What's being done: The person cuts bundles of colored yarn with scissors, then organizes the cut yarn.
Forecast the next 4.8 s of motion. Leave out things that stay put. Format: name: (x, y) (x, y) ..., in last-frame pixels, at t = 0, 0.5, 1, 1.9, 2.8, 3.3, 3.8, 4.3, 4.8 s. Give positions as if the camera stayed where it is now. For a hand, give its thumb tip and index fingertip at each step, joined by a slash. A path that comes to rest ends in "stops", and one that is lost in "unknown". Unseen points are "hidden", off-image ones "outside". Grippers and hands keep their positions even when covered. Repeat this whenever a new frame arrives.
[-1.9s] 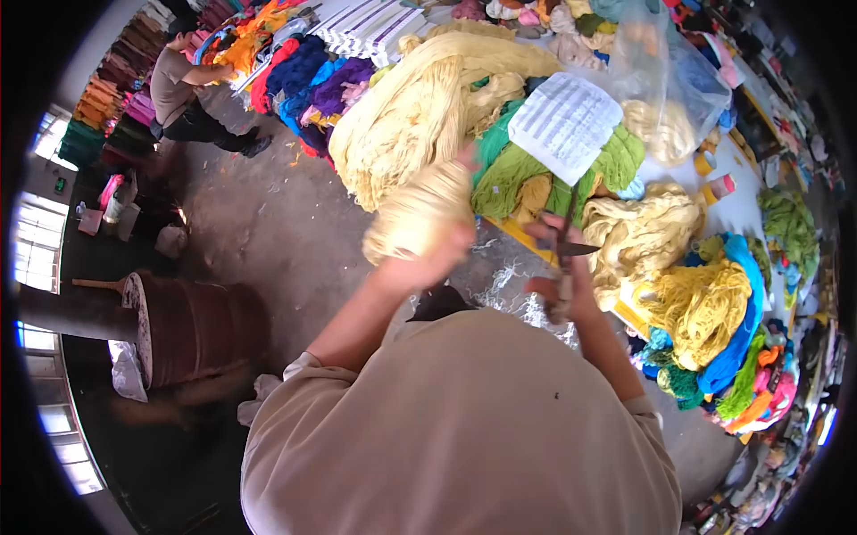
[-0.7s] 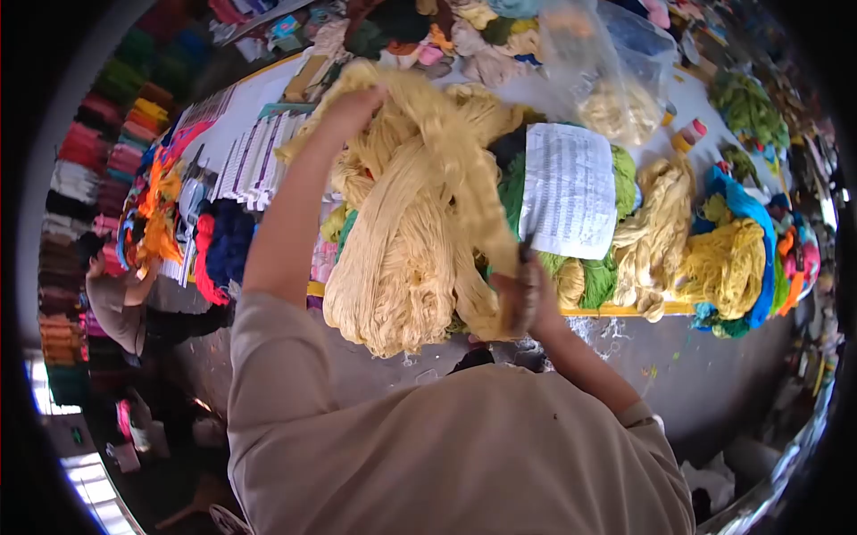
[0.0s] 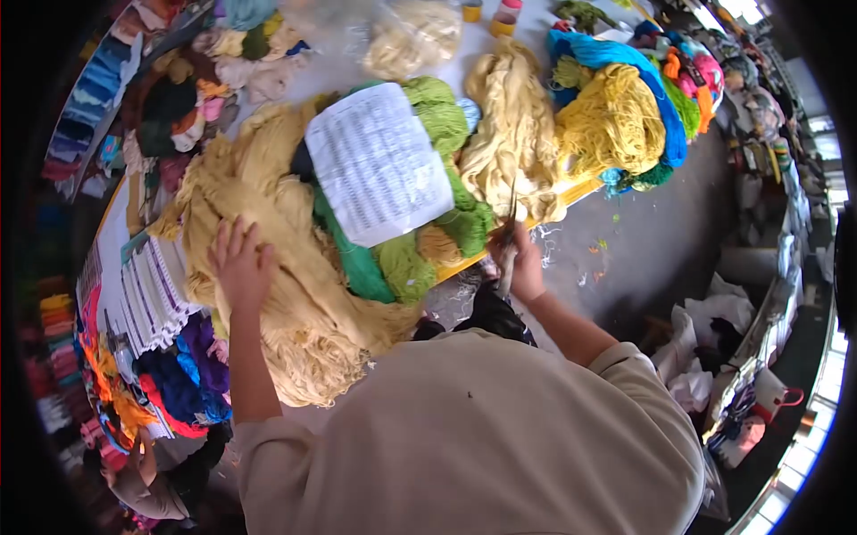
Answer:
large metal scissors: (509, 243) (554, 172) outside (541, 367) (457, 481) (483, 486) (519, 404) (514, 497) (491, 402)
pale yellow yarn skein: (514, 134) (515, 126) (569, 7) (408, 386) (397, 454) (408, 407) (396, 419) (418, 364) (398, 456)
left hand: (266, 247)/(255, 226) (368, 270)/(336, 249) (486, 257)/(466, 224) outside/(341, 529) outside/(373, 514) (365, 499)/(370, 467) (469, 503)/(427, 475) (413, 436)/(373, 432) outside
right hand: (496, 245)/(499, 223) (553, 172)/(546, 160) outside (524, 391)/(497, 354) (483, 485)/(460, 483) (480, 484)/(457, 501) (508, 421)/(479, 408) (519, 506)/(452, 475) (492, 418)/(462, 399)

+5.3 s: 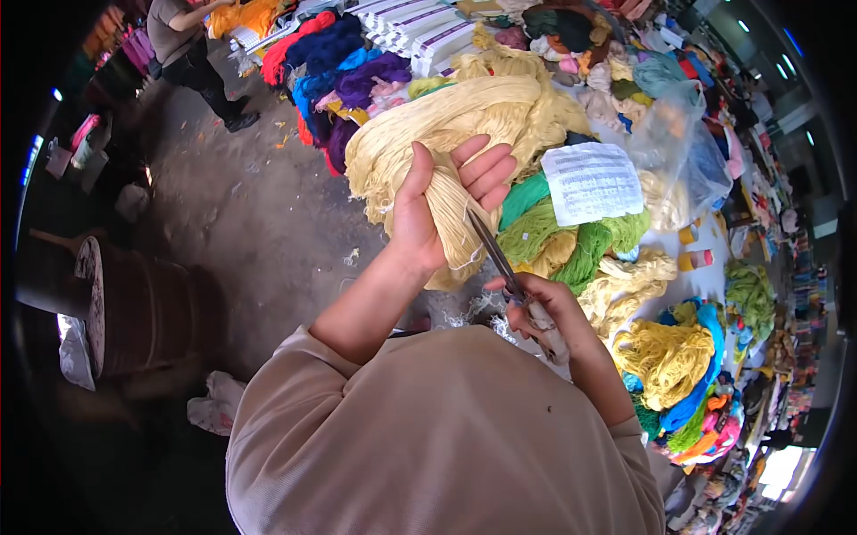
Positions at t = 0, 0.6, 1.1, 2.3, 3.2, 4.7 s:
large metal scissors: (508, 274) (482, 301) (595, 297) (526, 224) (500, 231) (520, 267)
pale yellow yarn skein: (451, 221) (482, 226) (490, 231) (465, 176) (473, 174) (452, 191)
left hand: (410, 142)/(482, 140) (453, 159)/(500, 162) (565, 282)/(569, 216) (442, 113)/(448, 107) (462, 146)/(482, 181) (424, 138)/(449, 154)
right hand: (522, 279)/(492, 289) (510, 293)/(491, 266) (547, 315)/(583, 262) (508, 223)/(504, 213) (496, 244)/(484, 252) (507, 277)/(514, 259)

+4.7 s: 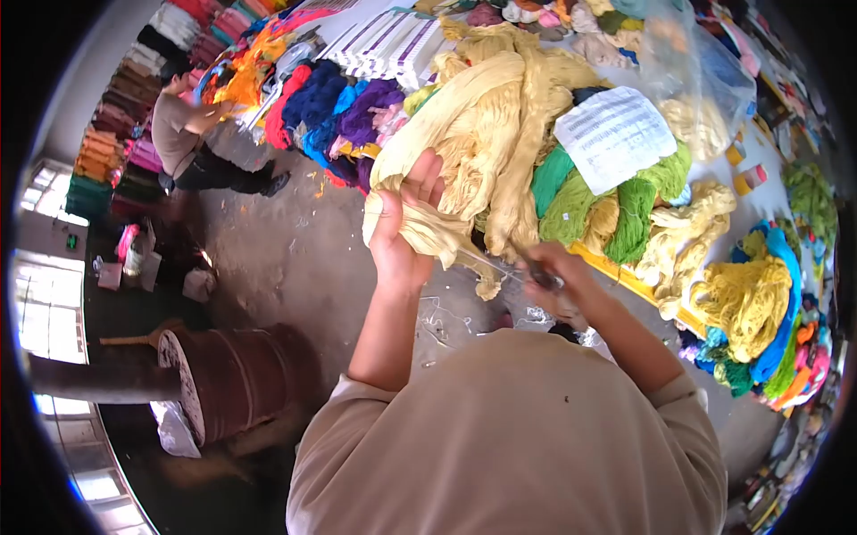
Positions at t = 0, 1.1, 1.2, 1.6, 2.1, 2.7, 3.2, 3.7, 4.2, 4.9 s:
large metal scissors: (538, 273) (559, 259) (528, 261) (516, 270) (530, 280) (599, 272) (609, 244) (506, 273) (508, 273) (567, 286)
pale yellow yarn skein: (428, 230) (406, 241) (403, 234) (419, 246) (442, 234) (412, 228) (437, 242) (396, 236) (401, 239) (417, 213)
left hand: (380, 192)/(413, 194) (312, 215)/(379, 152) (322, 208)/(389, 149) (335, 202)/(387, 150) (382, 195)/(443, 159) (432, 211)/(456, 159) (407, 286)/(408, 171) (327, 207)/(380, 154) (333, 208)/(387, 157) (356, 194)/(396, 156)
right hand: (528, 286)/(528, 267) (548, 260)/(530, 238) (535, 270)/(511, 260) (526, 275)/(506, 280) (506, 278)/(485, 247) (594, 272)/(584, 262) (555, 287)/(569, 209) (516, 276)/(491, 276) (516, 284)/(492, 278) (539, 290)/(535, 261)

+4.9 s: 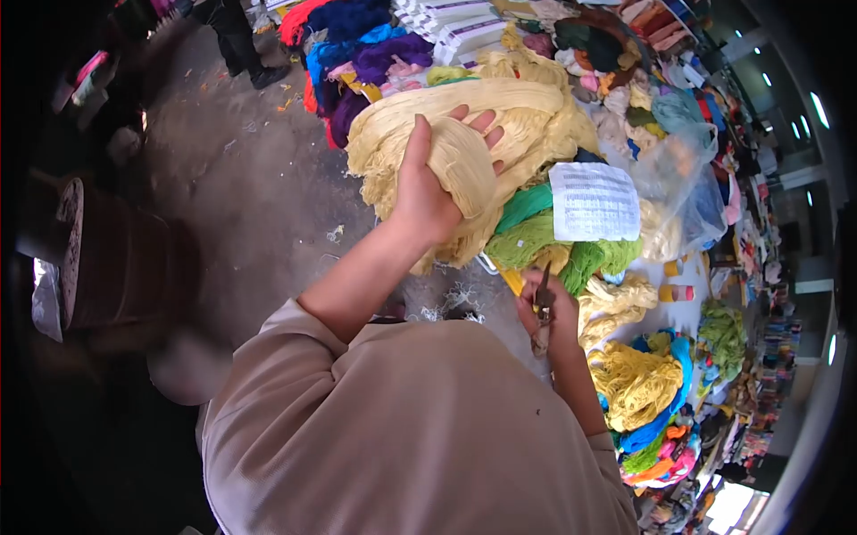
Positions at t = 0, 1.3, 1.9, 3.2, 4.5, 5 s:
large metal scissors: (542, 302) (540, 279) (493, 281) (560, 391) (738, 332) (749, 441)
pale yellow yarn skein: (462, 174) (458, 230) (445, 250) (589, 56) (427, 78) (427, 78)
pale yellow yarn skein: (613, 305) (613, 305) (613, 305) (613, 305) (697, 307) (716, 393)
left hand: (420, 120)/(473, 113) (478, 194)/(496, 199) (505, 288)/(523, 291) outside/(611, 1) (642, 251)/(652, 251) (704, 364)/(709, 359)
right hand: (513, 296)/(526, 270) (534, 308)/(527, 300) (502, 285)/(489, 246) (555, 390)/(556, 392) (727, 332)/(733, 327) (737, 440)/(746, 421)

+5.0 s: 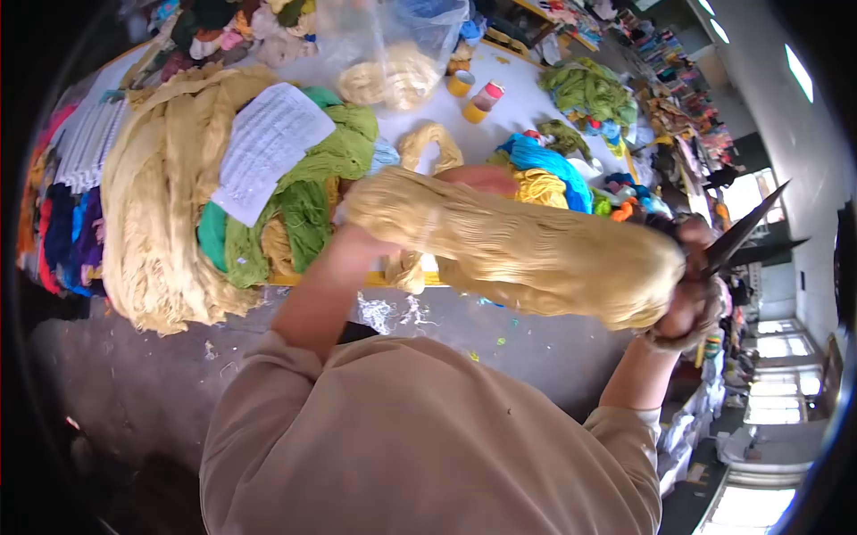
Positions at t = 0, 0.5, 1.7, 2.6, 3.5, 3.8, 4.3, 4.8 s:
large metal scissors: (710, 261) (352, 343) (340, 322) (227, 290) (174, 355) (168, 349) (171, 344) (151, 311)
pale yellow yarn skein: (522, 247) (265, 290) (146, 309) (105, 313) (111, 312) (116, 335) (110, 345) (106, 353)
left hand: (453, 214)/(493, 177) (167, 285)/(252, 211) (91, 285)/(112, 246) unknown
right hand: (675, 283)/(672, 219) (367, 366)/(343, 358) (319, 342)/(307, 319) (215, 335)/(211, 267) (191, 391)/(170, 366) (177, 395)/(149, 359) (158, 369)/(142, 324) (135, 328)/(117, 288)

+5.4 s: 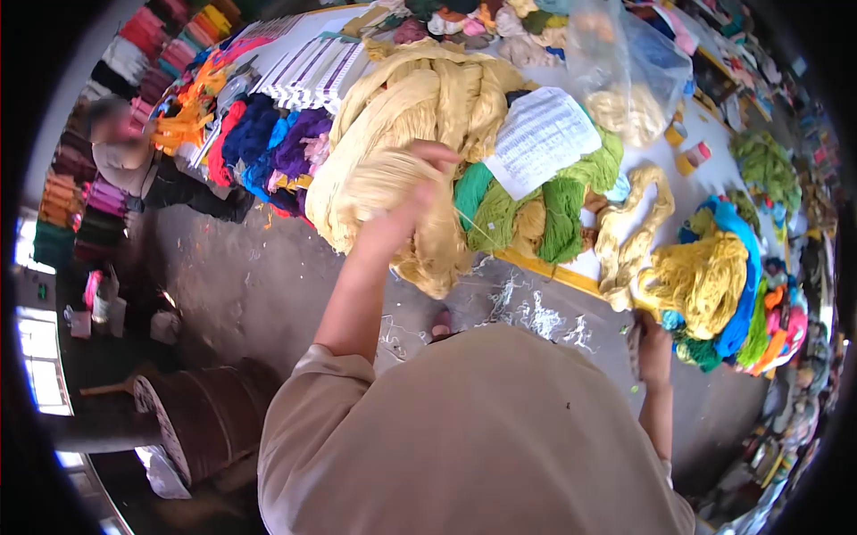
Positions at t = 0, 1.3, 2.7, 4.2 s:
large metal scissors: (635, 345) (522, 263) (512, 258) (508, 253)
pale yellow yarn skein: (408, 207) (450, 162) (470, 222) (452, 231)
left hand: (421, 194)/(446, 166) (396, 96)/(418, 92) (412, 171)/(444, 196) (444, 185)/(464, 220)
right hand: (643, 319)/(641, 308) (528, 266)/(501, 261) (496, 284)/(497, 265) (500, 266)/(494, 280)

